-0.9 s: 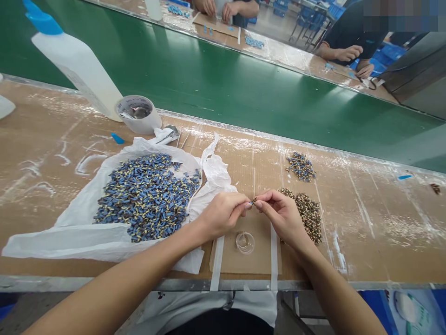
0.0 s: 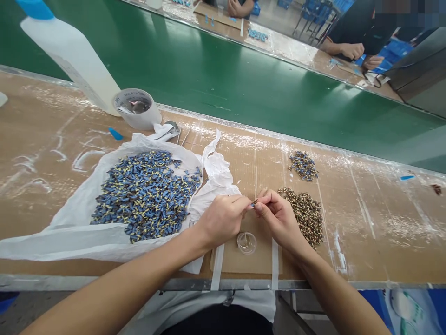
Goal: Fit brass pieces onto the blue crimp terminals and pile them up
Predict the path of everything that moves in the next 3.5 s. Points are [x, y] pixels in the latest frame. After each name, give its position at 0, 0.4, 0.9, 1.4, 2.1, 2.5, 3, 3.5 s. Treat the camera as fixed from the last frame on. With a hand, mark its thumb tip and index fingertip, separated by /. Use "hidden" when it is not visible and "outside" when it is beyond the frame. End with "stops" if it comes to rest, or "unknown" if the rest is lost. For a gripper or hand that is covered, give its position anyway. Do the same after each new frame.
left hand: [247, 207]/[247, 215] [253, 207]/[248, 218] [252, 210]/[245, 220] [249, 217]/[243, 222] [252, 210]/[249, 215] [200, 165]/[197, 158] [185, 176]/[180, 175] [185, 173]/[187, 177]
right hand: [258, 204]/[259, 210] [261, 202]/[262, 204] [259, 204]/[259, 217] [254, 212]/[259, 222] [260, 204]/[260, 215] [310, 170]/[304, 179] [301, 175]/[297, 181] [296, 177]/[291, 181]

